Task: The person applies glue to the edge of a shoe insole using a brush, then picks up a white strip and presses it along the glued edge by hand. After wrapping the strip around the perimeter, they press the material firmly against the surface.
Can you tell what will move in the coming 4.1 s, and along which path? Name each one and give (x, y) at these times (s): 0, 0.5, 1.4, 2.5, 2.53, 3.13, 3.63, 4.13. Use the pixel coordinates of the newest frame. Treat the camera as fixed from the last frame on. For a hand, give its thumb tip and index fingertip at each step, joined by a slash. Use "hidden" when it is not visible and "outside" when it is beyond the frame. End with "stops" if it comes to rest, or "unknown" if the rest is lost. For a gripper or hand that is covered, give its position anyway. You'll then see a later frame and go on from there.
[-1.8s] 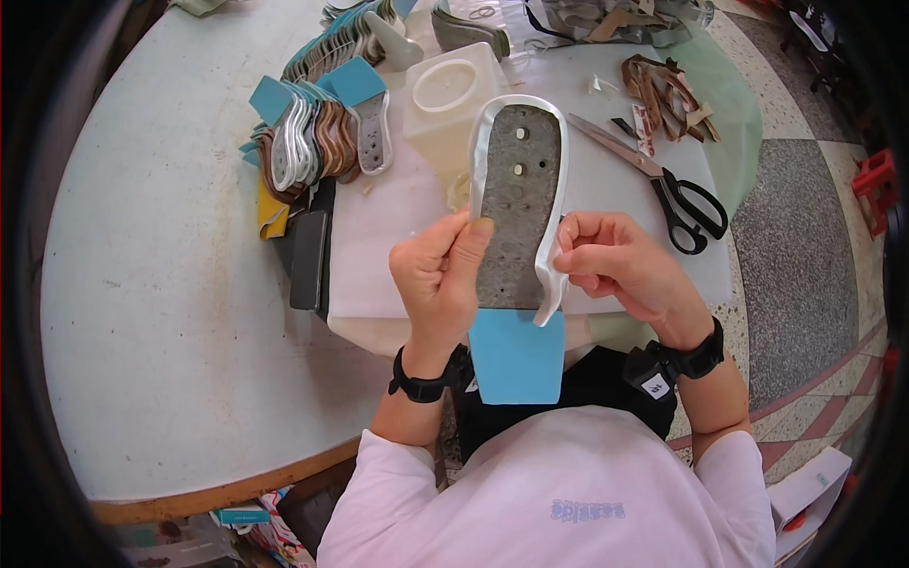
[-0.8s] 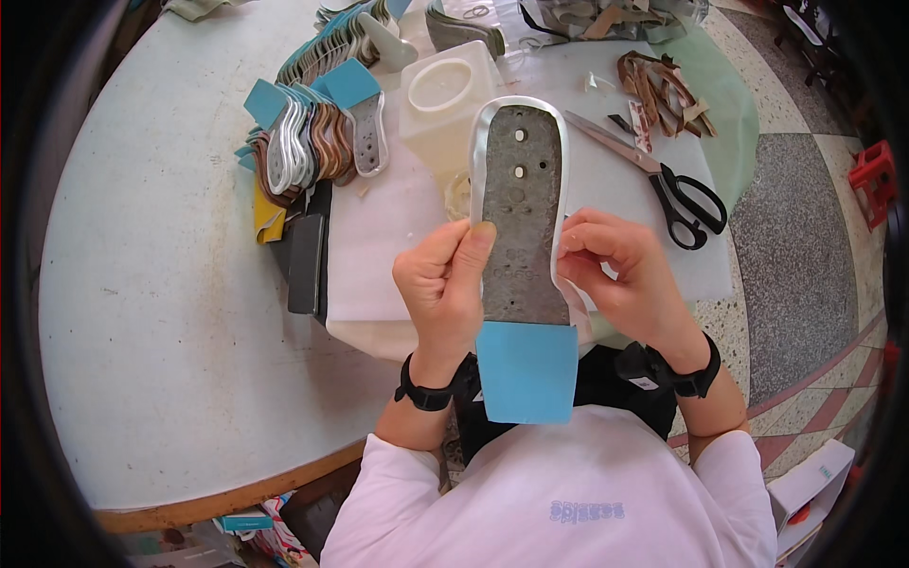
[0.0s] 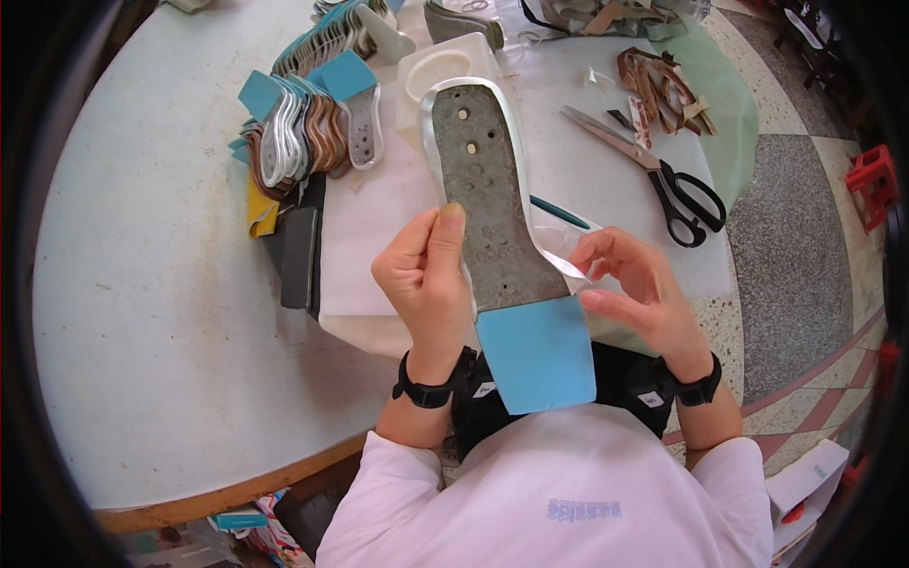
grey insole with blue heel and white edge strip: (498, 239) (494, 247) (526, 263) (566, 266) (567, 267) (583, 260) (616, 266) (616, 280)
left hand: (454, 212)/(465, 232) (446, 218)/(461, 241) (486, 242)/(491, 264) (525, 257)/(522, 291) (525, 256)/(522, 291) (552, 246)/(546, 254) (590, 263)/(584, 252) (584, 234)/(578, 210)
right hand: (586, 296)/(579, 272) (595, 285)/(581, 268) (570, 300)/(571, 296) (604, 311)/(601, 305) (605, 313)/(603, 308) (615, 320)/(624, 319) (637, 256)/(631, 238) (627, 279)/(632, 263)

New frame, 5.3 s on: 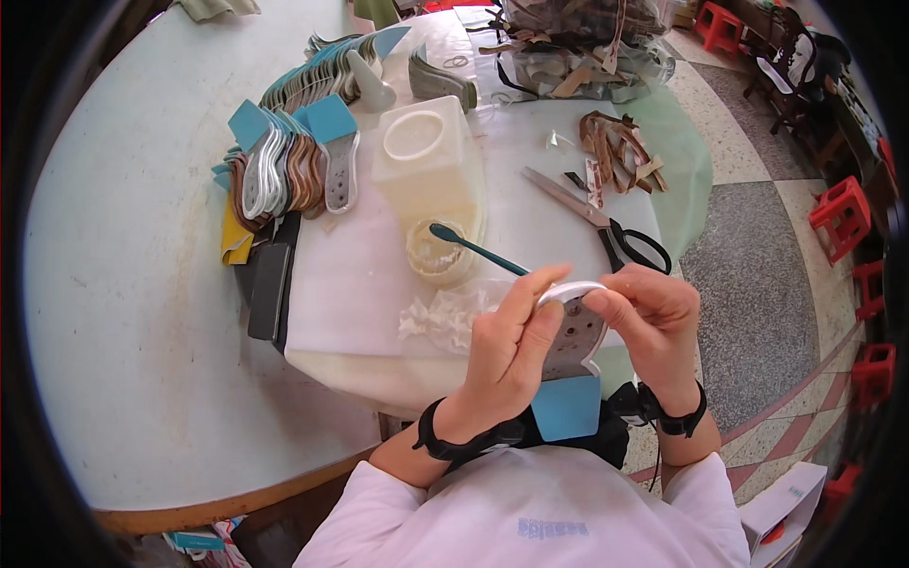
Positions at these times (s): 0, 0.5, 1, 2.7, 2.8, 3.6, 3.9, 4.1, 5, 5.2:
grey insole with blue heel and white edge strip: (571, 352) (571, 359) (561, 363) (573, 321) (573, 321) (591, 289) (578, 287) (555, 273) (582, 345) (574, 355)
left hand: (559, 303)/(569, 279) (556, 304)/(566, 299) (554, 304)/(562, 299) (543, 328)/(544, 310) (546, 331)/(546, 313) (541, 340)/(546, 322) (530, 336)/(519, 361) (517, 327)/(509, 358) (458, 398)/(408, 306) (459, 445)/(419, 385)
right hand: (591, 300)/(590, 296) (586, 308)/(586, 302) (603, 289)/(589, 295) (573, 350)/(575, 338) (575, 346)/(577, 334) (593, 305)/(595, 298) (583, 308)/(587, 299) (576, 326)/(576, 318) (670, 322)/(678, 305) (667, 331)/(676, 315)

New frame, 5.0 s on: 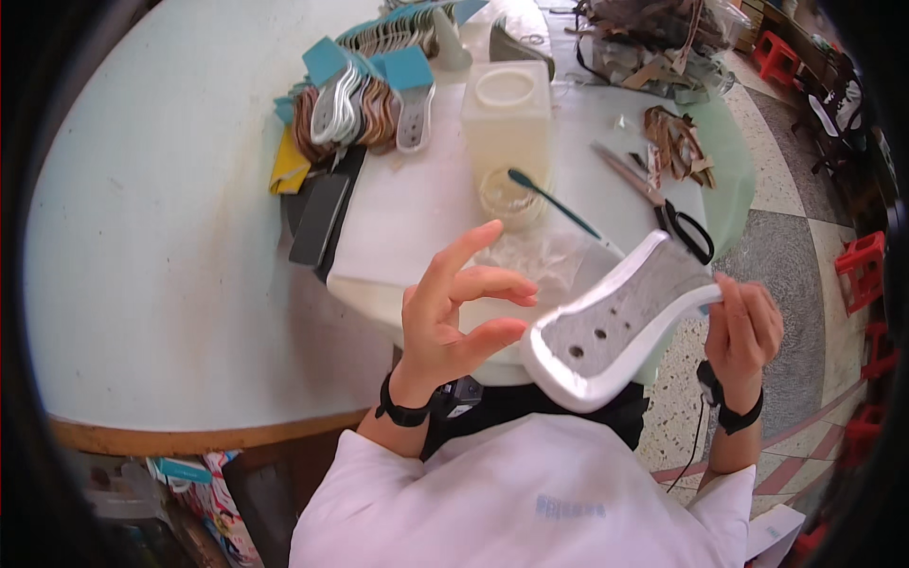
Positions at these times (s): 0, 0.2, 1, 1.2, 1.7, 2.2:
grey insole with blue heel and white edge strip: (636, 301) (628, 310) (604, 359) (600, 366) (585, 291) (489, 222)
left hand: (530, 322)/(497, 226) (522, 373)/(501, 298) (489, 406)/(504, 435) (477, 410)/(488, 435) (470, 342)/(487, 322) (406, 287)/(412, 267)
right hand: (715, 292)/(725, 273) (712, 299)/(723, 280) (720, 339)/(738, 326) (719, 348)/(737, 332) (692, 281)/(707, 257) (615, 205)/(607, 171)

